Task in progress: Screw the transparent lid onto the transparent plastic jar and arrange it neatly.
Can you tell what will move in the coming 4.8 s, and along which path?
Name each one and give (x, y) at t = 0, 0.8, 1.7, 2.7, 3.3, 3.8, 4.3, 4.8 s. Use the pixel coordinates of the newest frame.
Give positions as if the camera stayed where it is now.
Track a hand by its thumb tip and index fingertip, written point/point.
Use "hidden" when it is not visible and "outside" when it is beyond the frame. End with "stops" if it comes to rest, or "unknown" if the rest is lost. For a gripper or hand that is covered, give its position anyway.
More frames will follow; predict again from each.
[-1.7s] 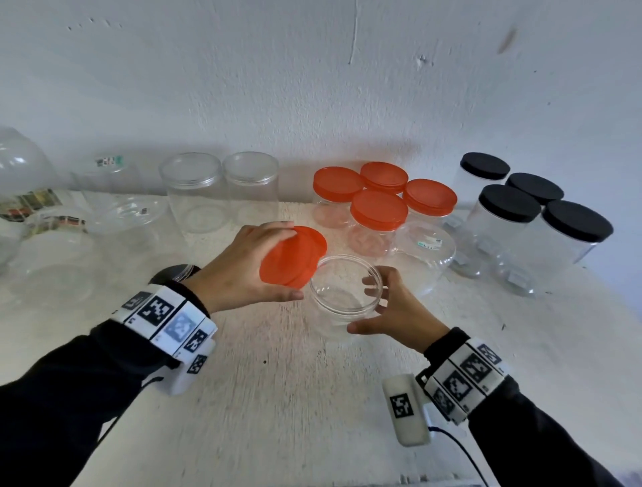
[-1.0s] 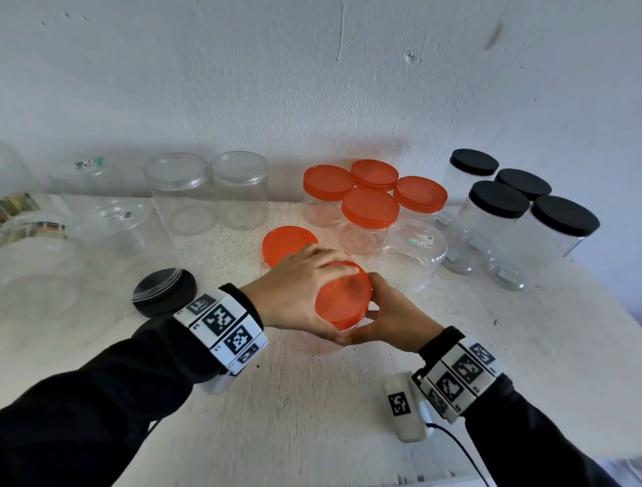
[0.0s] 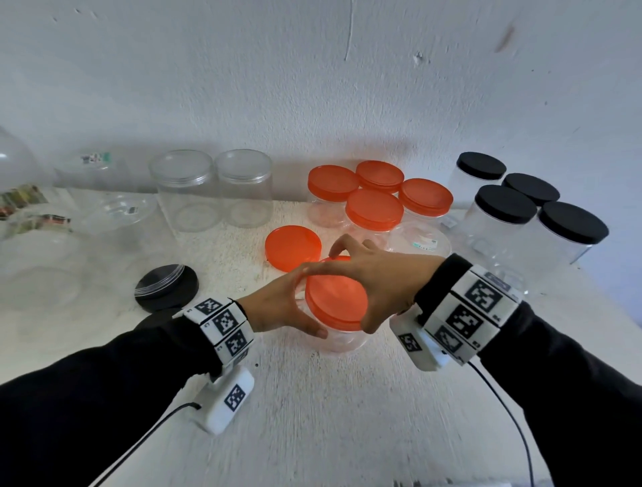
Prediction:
orange lid: (341, 294) (343, 297) (341, 298) (341, 298) (352, 282) (354, 240) (353, 235) (355, 235)
short clear plastic jar: (338, 330) (338, 332) (339, 334) (339, 336) (347, 319) (351, 274) (350, 268) (351, 268)
orange lid: (293, 247) (293, 247) (293, 247) (293, 247) (293, 247) (293, 247) (308, 247) (310, 245)
left hand: (327, 334)/(332, 265) (331, 339)/(331, 266) (328, 334)/(329, 264) (325, 338)/(334, 271) (338, 307)/(330, 261) (345, 261)/(328, 229) (310, 242)/(309, 221) (309, 275)/(309, 230)
right hand: (360, 324)/(301, 267) (330, 328)/(313, 259) (316, 322)/(312, 255) (323, 327)/(304, 260) (344, 317)/(334, 268) (362, 280)/(359, 258) (360, 260)/(356, 239) (360, 260)/(359, 243)

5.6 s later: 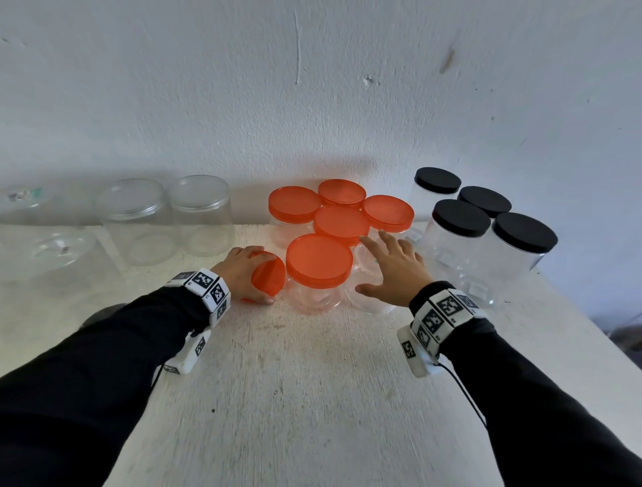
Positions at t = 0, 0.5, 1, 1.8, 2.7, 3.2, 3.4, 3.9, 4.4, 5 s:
orange lid: (263, 274) (259, 277) (192, 298) (84, 382) (194, 414) (176, 415) (163, 429) (176, 414) (174, 418) (161, 427)
short clear plastic jar: (376, 278) (372, 318) (294, 345) (252, 368) (249, 399) (235, 412) (238, 407) (240, 404) (239, 405) (233, 409)
left hand: (273, 302)/(274, 254) (272, 300)/(270, 253) (230, 327)/(227, 251) (176, 389)/(197, 282) (249, 418)/(280, 324) (221, 437)/(231, 297) (224, 426)/(229, 316) (223, 413)/(232, 324) (223, 413)/(232, 324) (224, 428)/(235, 325)
right hand: (355, 287)/(362, 233) (350, 335)/(349, 259) (286, 381)/(292, 293) (241, 423)/(280, 324) (246, 421)/(271, 332) (246, 409)/(259, 300) (226, 419)/(194, 322) (197, 403)/(208, 309) (195, 414)/(197, 313) (223, 423)/(188, 340)

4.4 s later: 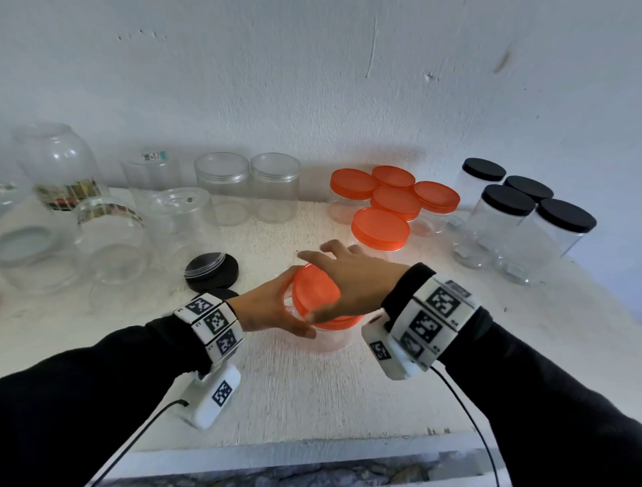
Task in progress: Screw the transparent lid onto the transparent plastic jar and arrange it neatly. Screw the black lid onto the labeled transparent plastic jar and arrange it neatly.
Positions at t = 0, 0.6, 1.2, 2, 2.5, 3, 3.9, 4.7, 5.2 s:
orange lid: (328, 296) (327, 296) (327, 297) (326, 297) (328, 297) (327, 299) (423, 277) (432, 230) (444, 226)
short clear plastic jar: (324, 331) (323, 331) (324, 331) (323, 330) (322, 331) (323, 335) (412, 310) (422, 258) (433, 256)
left hand: (314, 334)/(316, 270) (321, 339)/(318, 271) (316, 335)/(318, 270) (320, 338)/(319, 271) (319, 338)/(319, 271) (317, 341)/(320, 275) (388, 255)/(386, 241) (397, 247)/(382, 215) (378, 246)/(366, 223)
right hand: (306, 322)/(297, 254) (326, 331)/(292, 273) (304, 319)/(300, 263) (320, 327)/(290, 272) (325, 329)/(290, 272) (307, 321)/(303, 261) (432, 301)/(414, 269) (443, 248)/(438, 230) (427, 240)/(421, 220)

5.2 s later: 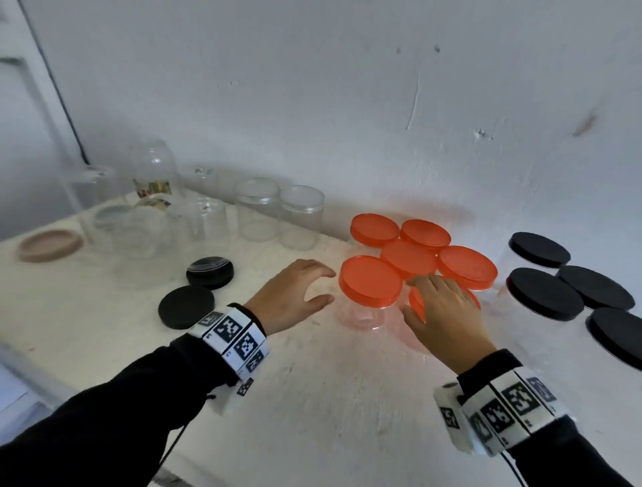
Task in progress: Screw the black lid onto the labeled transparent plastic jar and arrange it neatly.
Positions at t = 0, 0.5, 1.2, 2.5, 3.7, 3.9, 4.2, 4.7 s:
wide clear plastic jar: (208, 223) (208, 223) (209, 233) (308, 261) (234, 229) (238, 232) (267, 251) (299, 287)
transparent lid: (117, 261) (117, 261) (117, 261) (117, 261) (130, 263) (130, 263) (129, 252) (123, 216)
clear jar with colorful label: (150, 226) (150, 226) (154, 226) (256, 252) (252, 246) stops
left hand: (335, 293)/(338, 267) (134, 257)/(125, 225) (145, 233)/(145, 204) (241, 268)/(257, 236) (143, 290)/(174, 247) (142, 292)/(174, 254) (150, 279)/(176, 239) (165, 250)/(205, 210)
right hand: (400, 305)/(405, 283) (190, 259)/(196, 228) (172, 225)/(207, 192) (267, 256)/(314, 200) (199, 251)/(242, 202) (197, 249)/(249, 217) (223, 278)/(278, 234) (247, 317)/(304, 288)

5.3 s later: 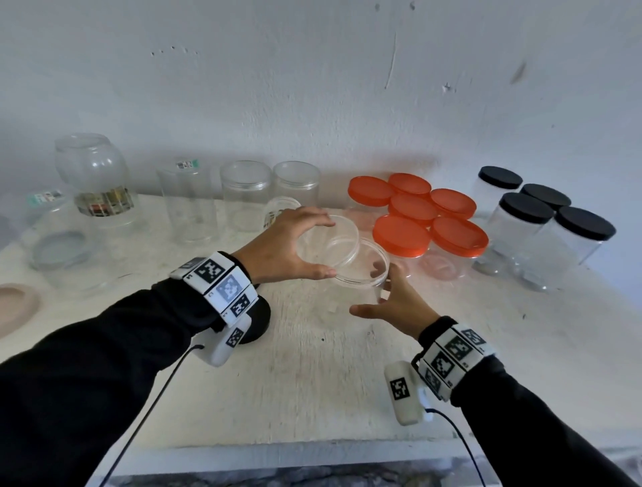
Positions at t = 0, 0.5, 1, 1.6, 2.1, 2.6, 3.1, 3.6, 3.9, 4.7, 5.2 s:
wide clear plastic jar: (354, 285) (359, 291) (360, 290) (354, 296) (354, 295) (354, 295) (356, 295) (357, 293) (358, 278) (335, 224) (335, 219)
transparent lid: (327, 242) (370, 260) (373, 261) (364, 262) (360, 260) (360, 261) (363, 261) (362, 259) (362, 246) (336, 197) (334, 194)
clear jar with colorful label: (281, 219) (281, 219) (281, 219) (281, 219) (281, 219) (281, 219) (281, 219) (281, 219) (281, 219) (284, 233) (284, 233)
left hand: (335, 273)/(337, 220) (372, 295)/(378, 245) (373, 300)/(377, 248) (366, 303)/(346, 253) (364, 302)/(342, 246) (368, 302)/(343, 248) (365, 302)/(346, 244) (363, 307)/(344, 248) (311, 250)/(308, 237) (300, 252)/(281, 212) (304, 241)/(271, 210)
right hand: (348, 309)/(374, 262) (363, 314)/(369, 259) (366, 313)/(367, 261) (371, 291)/(322, 244) (330, 275)/(339, 239) (353, 290)/(325, 244) (358, 292)/(325, 246) (361, 295)/(331, 248) (358, 279)/(338, 245) (328, 215)/(323, 197) (330, 209)/(324, 196)

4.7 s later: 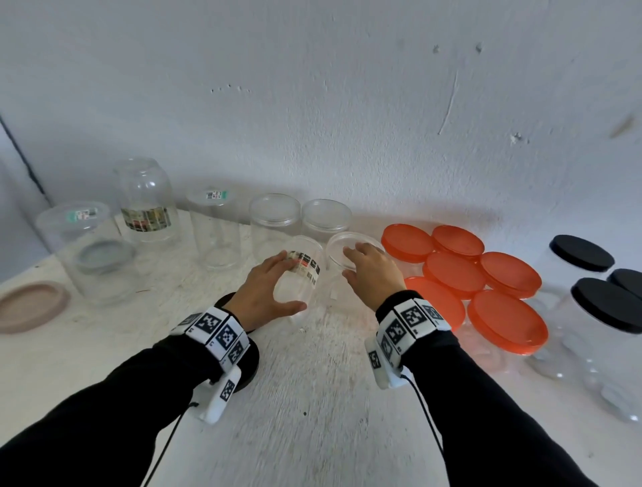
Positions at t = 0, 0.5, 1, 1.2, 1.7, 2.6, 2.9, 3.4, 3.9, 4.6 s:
black lid: (237, 363) (237, 363) (246, 393) (249, 391) (253, 407) outside outside outside (45, 201) (235, 327)
tall clear jar with small sticker: (215, 228) (215, 228) (215, 228) (215, 228) (215, 228) (215, 228) (219, 221) (240, 220) (307, 226) (364, 316)
left hand: (304, 303)/(295, 255) (303, 296)/(282, 253) (250, 375)/(257, 305) (246, 397)/(248, 310) (240, 404)/(256, 348) (124, 291)/(136, 230) (106, 275)/(130, 216) (123, 252)/(142, 191) (206, 261)/(221, 195) (302, 317)/(311, 241)
right hand: (344, 267)/(345, 245) (349, 260)/(347, 244) (349, 260)/(347, 244) (350, 261)/(348, 245) (350, 261)/(348, 245) (184, 211)/(192, 184) (192, 213)/(196, 177) (195, 229)/(206, 178) (291, 261)/(335, 219) (351, 378)/(382, 331)

